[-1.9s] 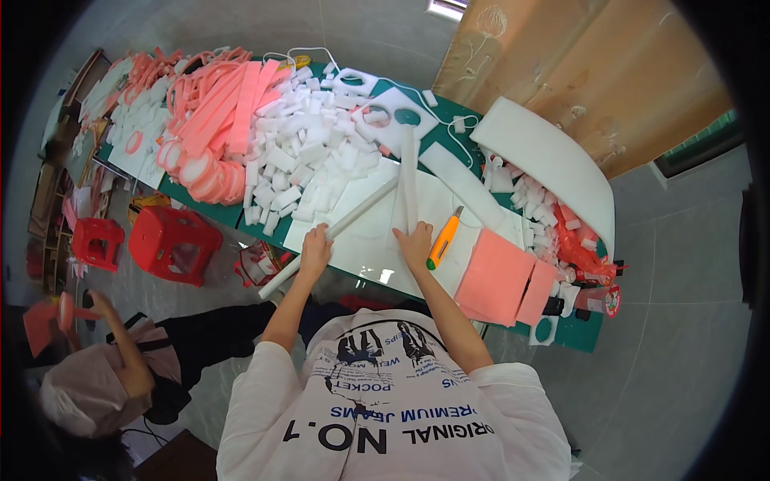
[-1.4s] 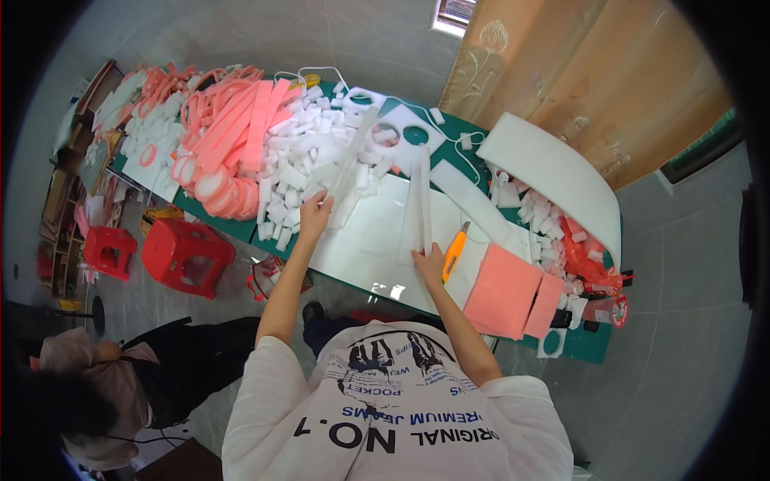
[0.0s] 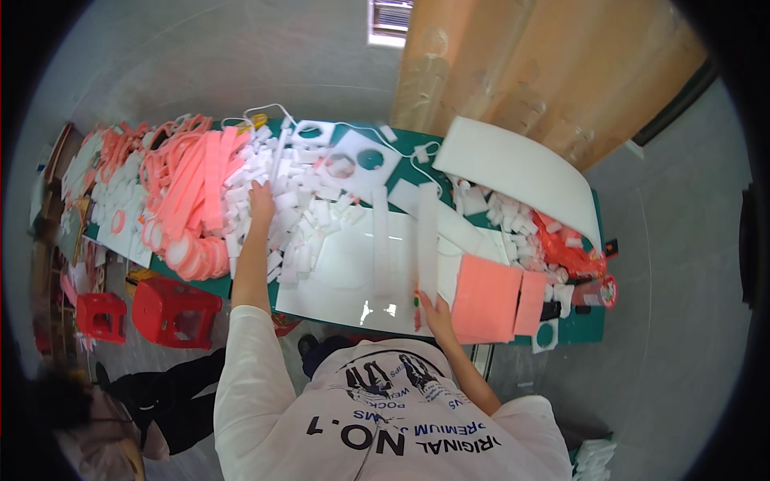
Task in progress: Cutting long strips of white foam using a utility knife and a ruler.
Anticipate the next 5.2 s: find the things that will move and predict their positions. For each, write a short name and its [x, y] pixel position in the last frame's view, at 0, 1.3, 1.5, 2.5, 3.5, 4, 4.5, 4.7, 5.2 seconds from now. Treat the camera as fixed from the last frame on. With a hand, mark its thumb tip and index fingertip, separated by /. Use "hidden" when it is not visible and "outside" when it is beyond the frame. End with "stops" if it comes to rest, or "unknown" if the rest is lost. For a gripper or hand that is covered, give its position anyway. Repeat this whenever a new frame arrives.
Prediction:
orange utility knife: [417, 292] [399, 267] [378, 277] [368, 301] [364, 295] [366, 298] [371, 305] [370, 301] [377, 311]
long narrow white strip: [276, 166] [268, 207] stops
white foam strip: [428, 240] [331, 279] [330, 285] [330, 302] [328, 304] [327, 304] [327, 305] [326, 303] [335, 298]
left hand: [269, 197]/[267, 186] [323, 308]/[307, 288] [322, 309]/[311, 288] [361, 293]/[355, 279] stops
right hand: [421, 294]/[416, 297] [397, 268]/[403, 264] [381, 271]/[379, 269] [379, 313]/[386, 299] [377, 312]/[386, 306] [379, 314]/[388, 306] stops

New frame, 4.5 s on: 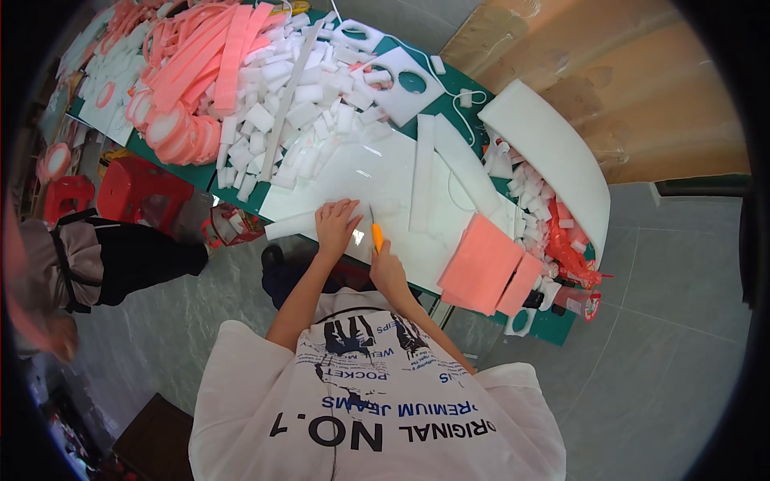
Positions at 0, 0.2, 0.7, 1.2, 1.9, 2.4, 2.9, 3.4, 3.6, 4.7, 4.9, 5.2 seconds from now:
orange utility knife: [378, 237] [376, 229] [379, 238] [403, 225] [369, 223] [372, 224] [379, 230] [378, 234] [369, 227] [386, 228] [368, 224] [364, 224]
white foam strip: [318, 222] [318, 220] [328, 216] [314, 217] [330, 212] [332, 212] [337, 214] [337, 212] [329, 209] [329, 209] stops
small white foam block: hidden hidden [388, 205] [402, 181] stops
left hand: [359, 218]/[356, 202] [359, 216]/[356, 201] [358, 216]/[356, 198] [333, 220]/[329, 194] [355, 215]/[351, 197] [358, 213]/[354, 198] [361, 216]/[359, 201] [359, 213]/[356, 198] [352, 211]/[348, 195] [323, 227]/[316, 205] [343, 219]/[340, 199] [349, 217]/[343, 200]
right hand: [373, 253]/[384, 246] [372, 250]/[383, 244] [373, 253]/[385, 247] [397, 237]/[408, 233] [363, 236]/[374, 233] [369, 239]/[381, 236] [375, 245]/[387, 238] [374, 248]/[388, 238] [367, 245]/[379, 238] [382, 243]/[394, 238] [365, 239]/[377, 235] [362, 240]/[374, 237]

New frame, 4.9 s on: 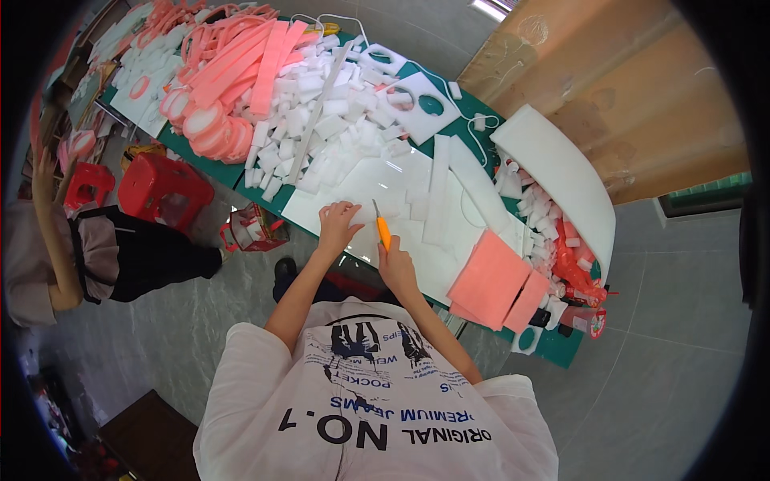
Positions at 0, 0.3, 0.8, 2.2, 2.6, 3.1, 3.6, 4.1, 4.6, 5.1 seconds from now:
orange utility knife: [384, 232] [380, 233] [380, 232] [385, 235] [406, 223] [371, 233] [370, 228] [374, 231] stops
left hand: [360, 227]/[359, 208] [366, 226]/[362, 209] [366, 226]/[363, 210] [364, 225]/[361, 208] [351, 235]/[348, 195] [352, 229]/[347, 211] stops
right hand: [380, 246]/[392, 243] [377, 248]/[388, 246] [377, 244]/[387, 242] [381, 250]/[392, 248] [399, 236]/[411, 234] [369, 246]/[380, 243] [369, 242]/[380, 237] [373, 247]/[384, 241] stops

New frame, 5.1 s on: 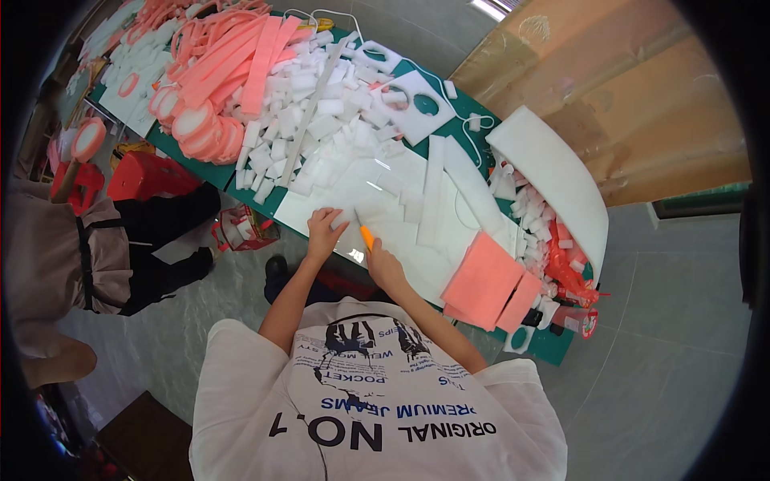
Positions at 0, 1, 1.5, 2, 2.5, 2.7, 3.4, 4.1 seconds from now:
orange utility knife: [367, 238] [366, 236] [407, 272] [418, 295] [431, 278] [432, 264] [451, 230] [443, 249]
white foam strip: [339, 220] [330, 214] [361, 190] hidden hidden hidden hidden hidden
white foam strip: [432, 191] [432, 191] [432, 191] [432, 191] [432, 191] [432, 191] [432, 191] [391, 195]
left hand: [346, 225]/[340, 212] [332, 223]/[323, 207] [365, 207]/[376, 186] [416, 217]/[414, 185] [409, 216]/[415, 192] [410, 216]/[419, 195] [287, 109]/[281, 67] [361, 214]/[372, 193]
right hand: [366, 253]/[376, 246] [365, 249]/[376, 244] [402, 282]/[404, 282] [414, 303]/[412, 307] [428, 284]/[424, 286] [431, 267]/[424, 271] [434, 236]/[450, 235] [433, 257]/[439, 255]

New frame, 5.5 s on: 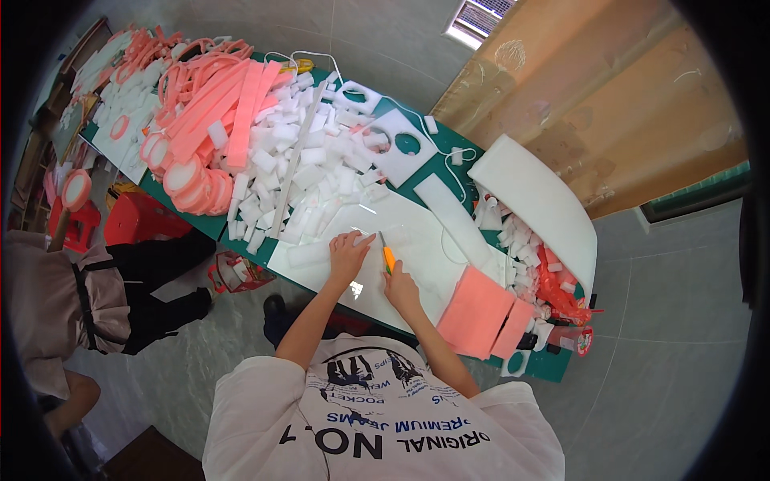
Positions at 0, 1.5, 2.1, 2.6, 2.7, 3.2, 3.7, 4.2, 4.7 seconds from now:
orange utility knife: [389, 259] [388, 262] [402, 254] [369, 267] [368, 263] [369, 264] [370, 267] [367, 260] [368, 261]
white foam strip: hidden [345, 250] [333, 257] stops
right hand: [384, 274]/[397, 267] [383, 279]/[396, 270] [392, 271]/[404, 267] [363, 281]/[376, 277] stops

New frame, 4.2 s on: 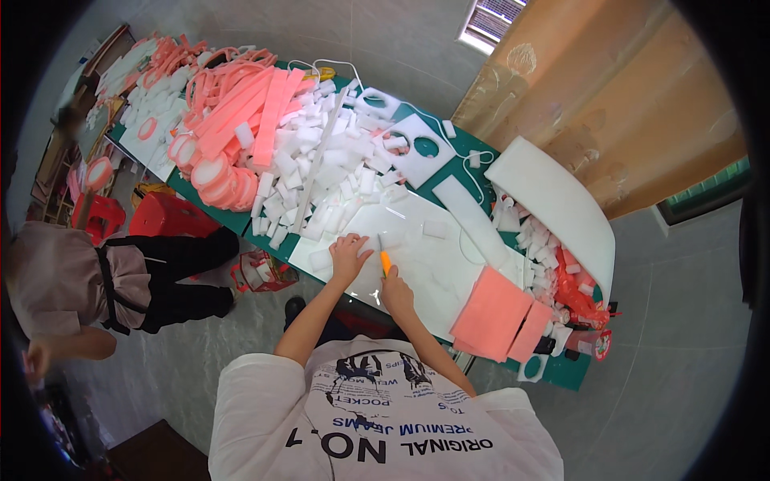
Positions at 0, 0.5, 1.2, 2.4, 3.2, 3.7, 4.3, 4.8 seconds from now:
orange utility knife: [385, 261] [386, 262] [387, 257] [372, 264] [373, 265] [378, 279] [394, 277] [384, 274]
small white foam block: hidden hidden hidden hidden hidden [377, 244] [395, 244] [386, 235]
left hand: [371, 254]/[367, 240] [370, 252]/[366, 238] [354, 260]/[346, 240] [358, 262]/[354, 245] [356, 263]/[351, 247] [355, 259]/[350, 244] [348, 264]/[340, 239] [360, 275]/[349, 240]
right hand: [382, 284]/[394, 276] [384, 284]/[395, 279] [381, 275]/[397, 269] [371, 283]/[381, 277] [375, 287]/[382, 280] [376, 297]/[387, 289] [392, 295]/[403, 290] [380, 288]/[394, 283]

